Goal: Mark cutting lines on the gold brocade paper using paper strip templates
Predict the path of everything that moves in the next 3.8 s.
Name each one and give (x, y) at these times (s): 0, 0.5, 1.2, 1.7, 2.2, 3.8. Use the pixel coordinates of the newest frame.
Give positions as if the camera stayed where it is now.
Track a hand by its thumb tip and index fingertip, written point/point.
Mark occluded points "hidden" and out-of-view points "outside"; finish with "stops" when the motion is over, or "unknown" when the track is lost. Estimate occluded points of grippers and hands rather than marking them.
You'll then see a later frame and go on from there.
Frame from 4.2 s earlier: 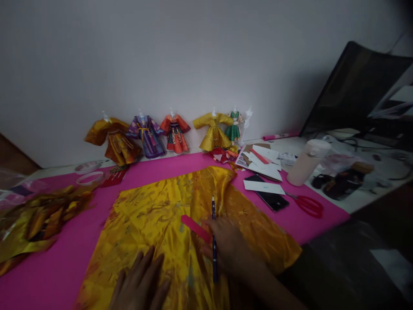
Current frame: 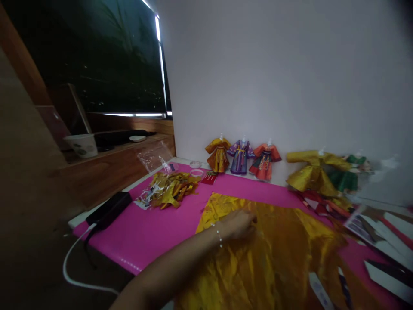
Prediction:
gold brocade sheet: (265, 254) (259, 248) (267, 261) (273, 264) (265, 253) (271, 250)
dark blue pencil: hidden hidden outside outside (287, 267) (243, 231)
red and white pointed paper strip template: hidden hidden (296, 298) (307, 289) (270, 270) (233, 225)
left hand: (259, 232)/(257, 224) (235, 240)/(236, 235) (246, 264)/(249, 238) (243, 253)/(250, 234) (235, 262)/(245, 238) (232, 257)/(229, 264)

